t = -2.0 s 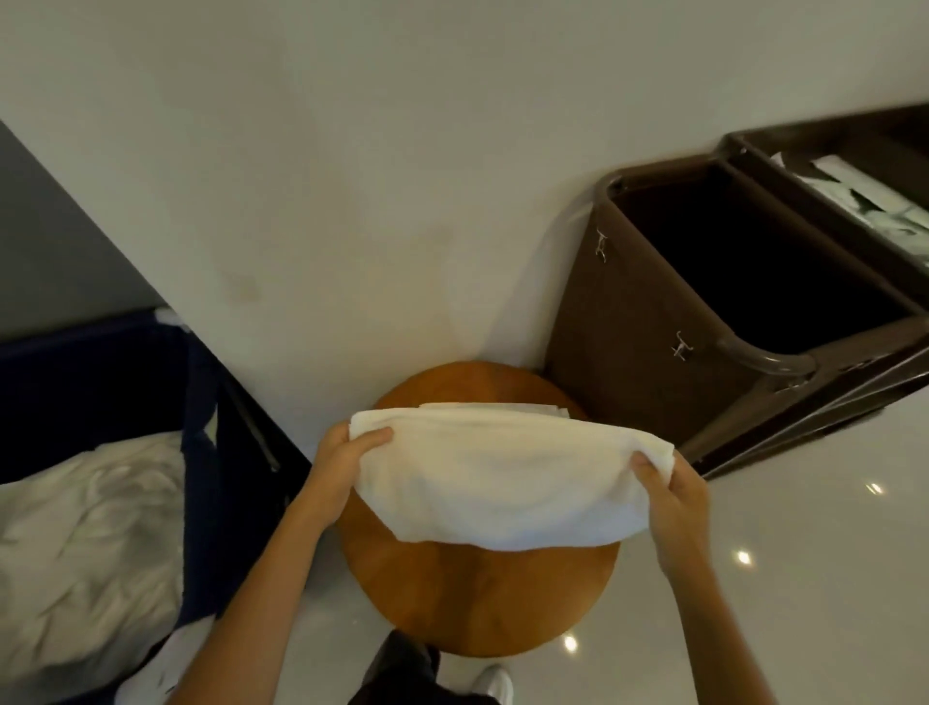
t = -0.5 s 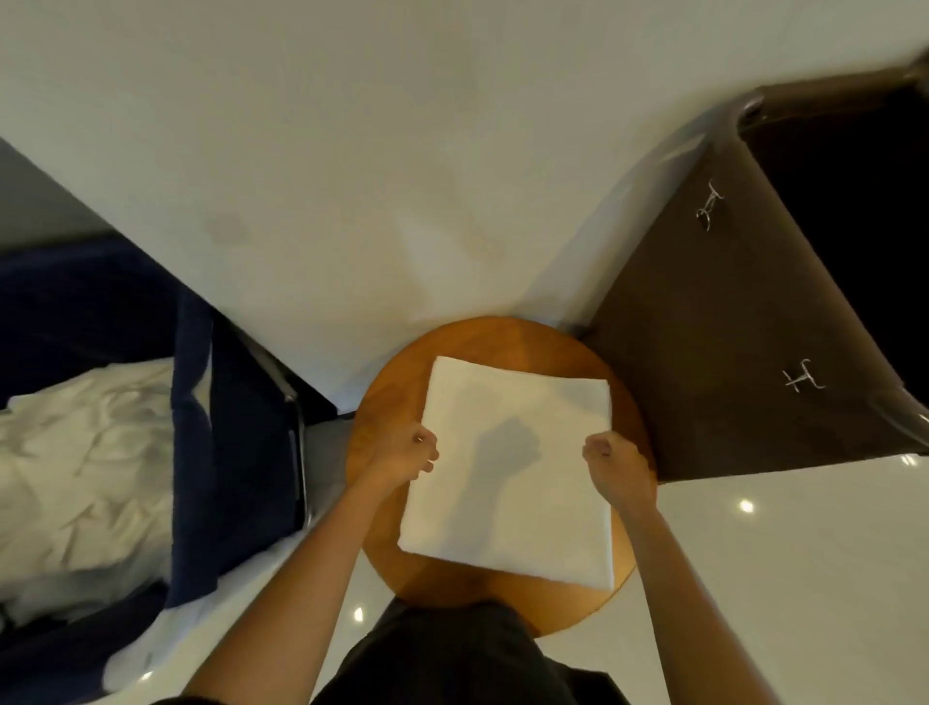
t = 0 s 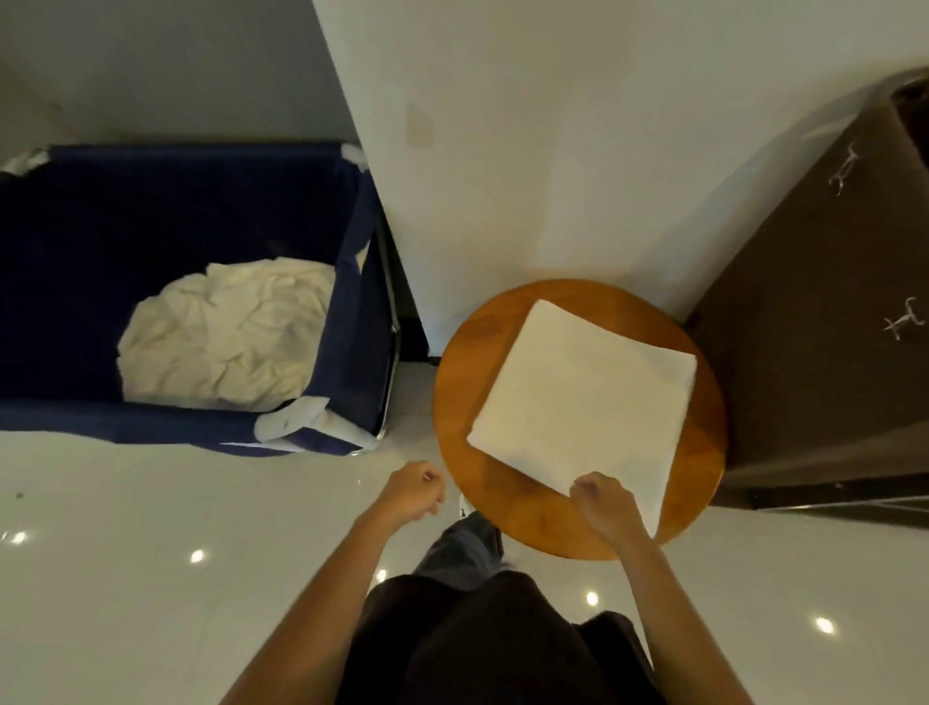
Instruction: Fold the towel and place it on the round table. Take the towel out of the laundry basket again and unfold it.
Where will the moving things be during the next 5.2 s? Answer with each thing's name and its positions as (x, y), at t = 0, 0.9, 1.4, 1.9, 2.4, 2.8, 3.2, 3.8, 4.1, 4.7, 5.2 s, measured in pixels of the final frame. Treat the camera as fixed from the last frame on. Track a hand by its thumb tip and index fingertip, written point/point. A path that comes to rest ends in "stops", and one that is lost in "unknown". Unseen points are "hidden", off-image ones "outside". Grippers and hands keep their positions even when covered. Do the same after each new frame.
white towel: hidden hidden (273, 305) (273, 305) (273, 305) (273, 305) (254, 299) (203, 292) (180, 290) (141, 287) (151, 248)
left hand: (438, 478)/(446, 485) (108, 621)/(122, 621) (49, 550)/(66, 550) (38, 352)/(49, 358) (108, 334)/(115, 343) (146, 337)/(153, 345) (139, 336)/(146, 345) (139, 321)/(164, 300) (118, 294)/(139, 288) (48, 213)/(66, 209) (73, 242)/(95, 229)
right hand: (576, 488)/(575, 488) (209, 530)/(224, 530) (100, 436)/(117, 440) (134, 337)/(141, 345) (173, 310)/(171, 316) (198, 305)/(208, 301) (184, 310)/(195, 309) (131, 302)/(116, 293) (98, 281)/(73, 269) (65, 222)/(76, 219) (42, 178)/(51, 169)

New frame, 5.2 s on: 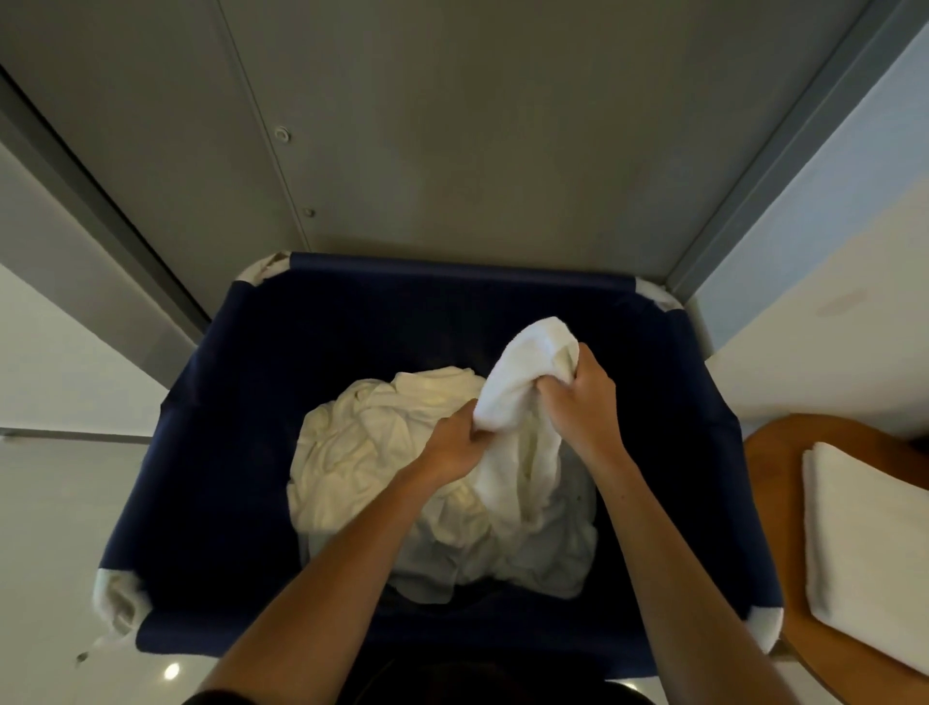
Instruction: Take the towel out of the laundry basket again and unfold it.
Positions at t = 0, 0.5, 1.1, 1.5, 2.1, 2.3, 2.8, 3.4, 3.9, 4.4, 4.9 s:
white towel: (523, 414) (498, 444) (512, 448) (478, 463) (484, 463) (482, 452) (456, 447) (463, 411) (443, 410) (449, 410) (449, 442)
left hand: (492, 425)/(490, 401) (481, 391)/(496, 404) (489, 454)/(491, 448) (433, 402)/(457, 387) (455, 414)/(461, 398) (423, 410)/(430, 421) (464, 338)/(484, 333) (383, 318)/(390, 324) (420, 295)/(412, 295) (339, 283)/(353, 284) (438, 326)/(454, 317)
right hand: (546, 371)/(547, 357) (504, 410)/(543, 338) (533, 404)/(527, 397) (523, 408)/(525, 382) (511, 376)/(482, 351) (530, 370)/(504, 340) (462, 361)/(475, 343) (524, 349)/(510, 329) (524, 333)/(514, 338) (548, 301)/(536, 308) (489, 324)/(476, 329)

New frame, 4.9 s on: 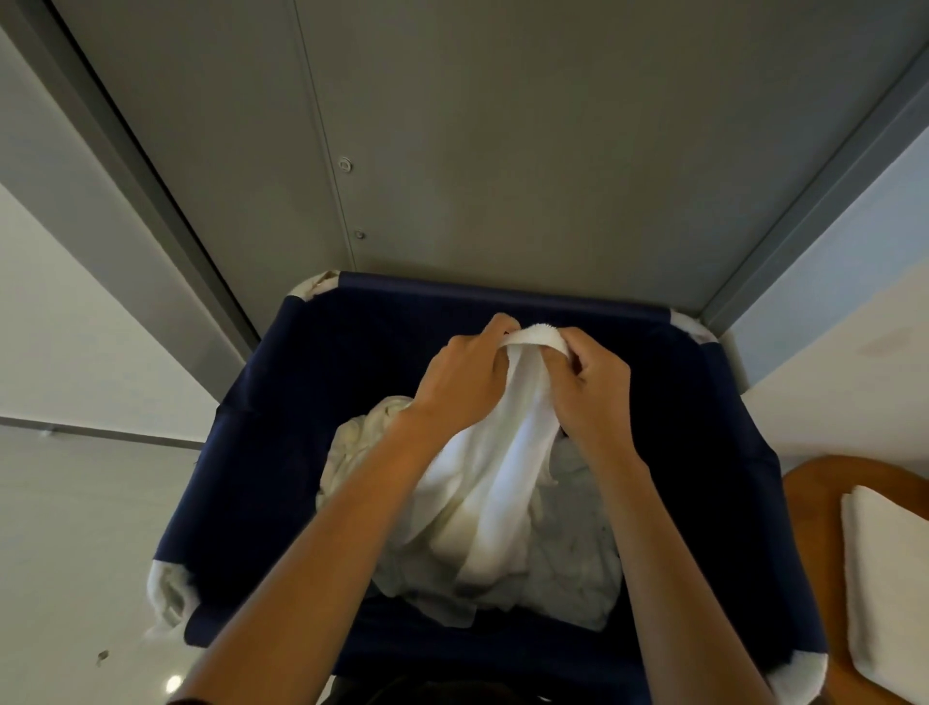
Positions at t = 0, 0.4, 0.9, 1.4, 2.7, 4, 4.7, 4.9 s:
white towel: (493, 458) (484, 466) (487, 453) (501, 459) (472, 476) (481, 489) (478, 466) (488, 463)
left hand: (496, 345)/(510, 337) (507, 341)/(526, 339) (463, 358)/(477, 354) (475, 385)/(486, 377) (507, 356)/(499, 365) (494, 419)/(496, 409) (446, 414)/(453, 403) (452, 405)/(462, 391)
right hand: (547, 345)/(535, 350) (513, 357)/(513, 353) (550, 375)/(546, 375) (579, 368)/(568, 356) (494, 432)/(500, 441) (506, 429)/(519, 438) (550, 432)/(536, 443) (563, 427)/(546, 439)

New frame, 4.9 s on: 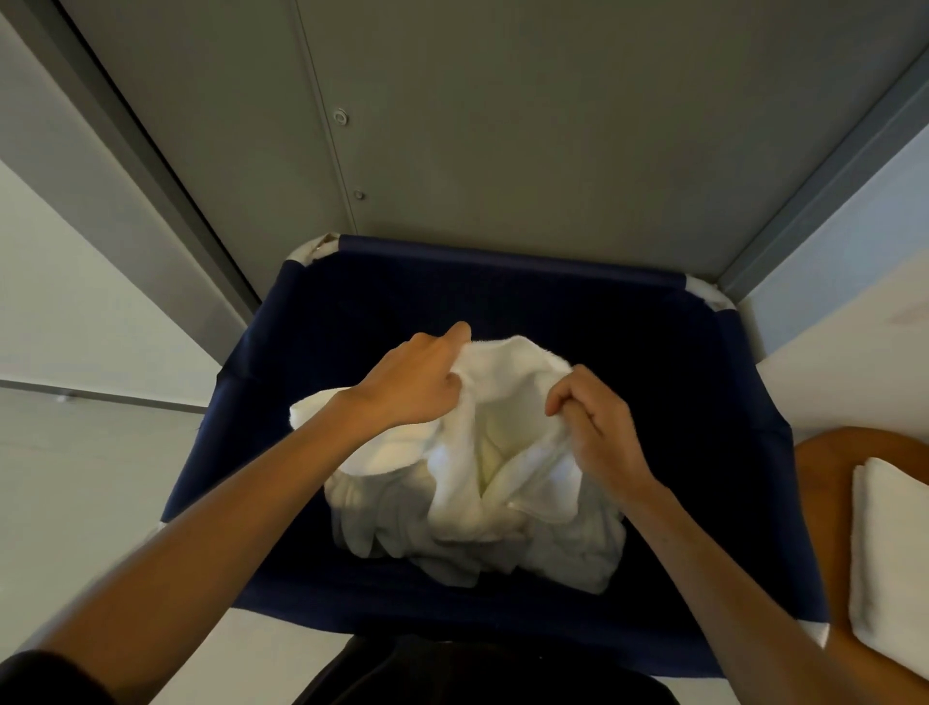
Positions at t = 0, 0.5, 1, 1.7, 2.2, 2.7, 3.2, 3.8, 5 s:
white towel: (486, 433) (452, 445) (456, 437) (476, 467) (453, 448) (447, 450) (440, 449) (461, 446) (486, 492)
left hand: (449, 373)/(461, 359) (461, 354)/(474, 343) (405, 361)/(421, 350) (491, 389)/(496, 387) (484, 354)/(489, 347) (467, 353)/(470, 347) (473, 346)/(478, 338) (427, 409)/(433, 372) (525, 437)/(515, 410)
right hand: (565, 398)/(547, 410) (458, 474)/(463, 445) (529, 442)/(543, 455) (511, 427)/(516, 416) (524, 448)/(527, 439) (544, 411)/(546, 400) (473, 461)/(483, 440) (514, 422)/(517, 436) (525, 414)/(526, 422)

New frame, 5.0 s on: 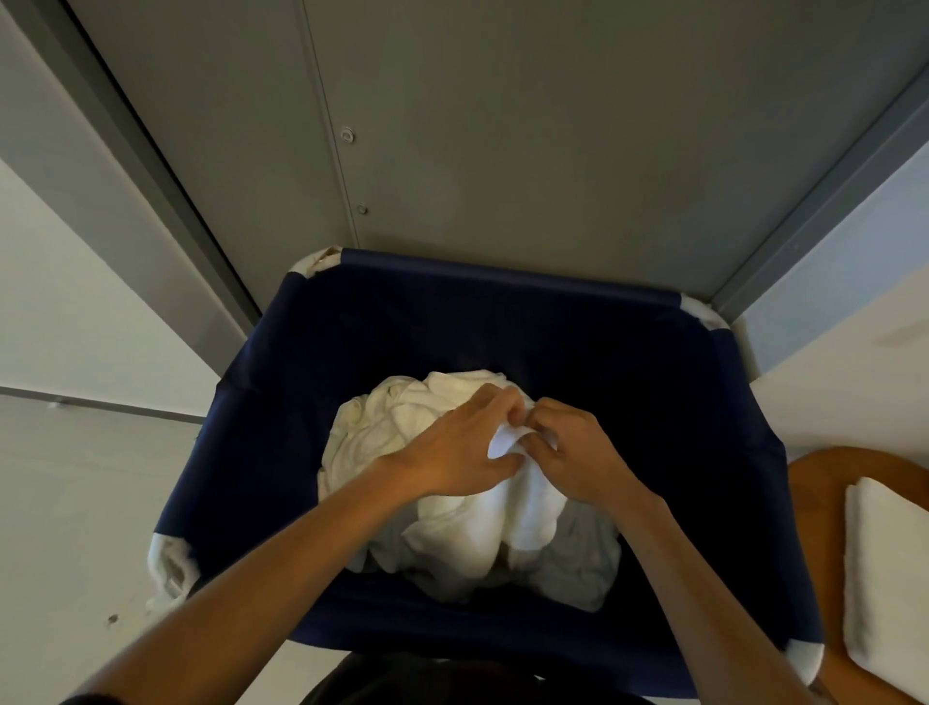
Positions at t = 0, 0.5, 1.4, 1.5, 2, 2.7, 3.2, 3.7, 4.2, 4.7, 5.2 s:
white towel: (486, 506) (492, 498) (485, 507) (485, 512) (490, 517) (502, 507) (500, 511) (521, 499) (521, 506) (522, 508) (531, 490)
left hand: (525, 452)/(516, 425) (494, 427)/(478, 433) (505, 434)/(512, 446) (515, 455)/(518, 451) (536, 448)/(542, 457) (533, 433)/(523, 449) (541, 445)/(527, 455) (519, 477)/(513, 478) (537, 445)/(528, 444) (524, 447)/(537, 444) (533, 475)/(523, 483)
right hand: (526, 429)/(526, 437) (523, 457)/(531, 447) (524, 469)/(549, 474) (524, 462)/(549, 472) (528, 466)/(563, 478) (533, 448)/(560, 456) (544, 442)/(544, 436) (585, 423)/(570, 422) (568, 434)/(558, 433) (581, 426)/(572, 428) (593, 421)/(581, 420)

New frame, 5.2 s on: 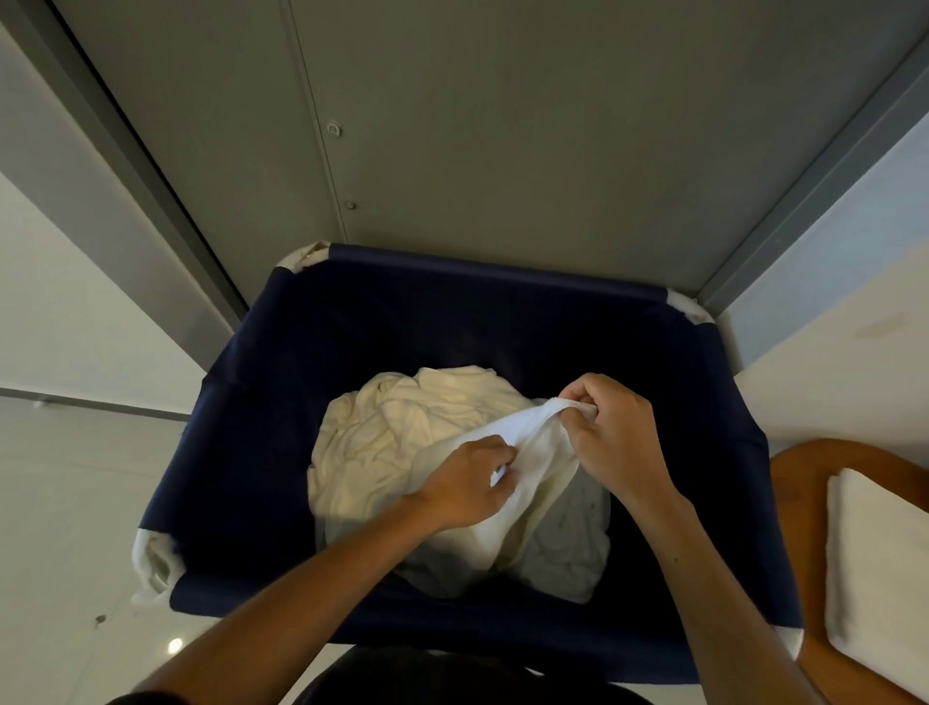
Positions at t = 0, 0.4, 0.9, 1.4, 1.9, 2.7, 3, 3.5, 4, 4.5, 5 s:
white towel: (515, 480) (513, 463) (532, 464) (513, 461) (493, 466) (473, 454) (473, 431) (480, 437) (461, 466) (481, 448) (501, 454)
left hand: (518, 465)/(508, 474) (501, 392)/(492, 395) (512, 467)/(505, 473) (458, 449)/(453, 449) (454, 417)/(447, 431) (393, 463)/(386, 467) (356, 414)/(348, 430) (463, 404)/(447, 432) (462, 409)/(461, 420) (427, 406)/(430, 374) (391, 427)/(390, 425)
right hand: (575, 410)/(563, 410) (605, 362)/(594, 354) (610, 350)/(598, 339) (647, 350)/(642, 334) (603, 370)/(590, 358) (574, 388)/(572, 390) (596, 362)/(588, 356) (525, 396)/(524, 396) (453, 434)/(474, 429) (520, 427)/(526, 428) (583, 385)/(586, 380)

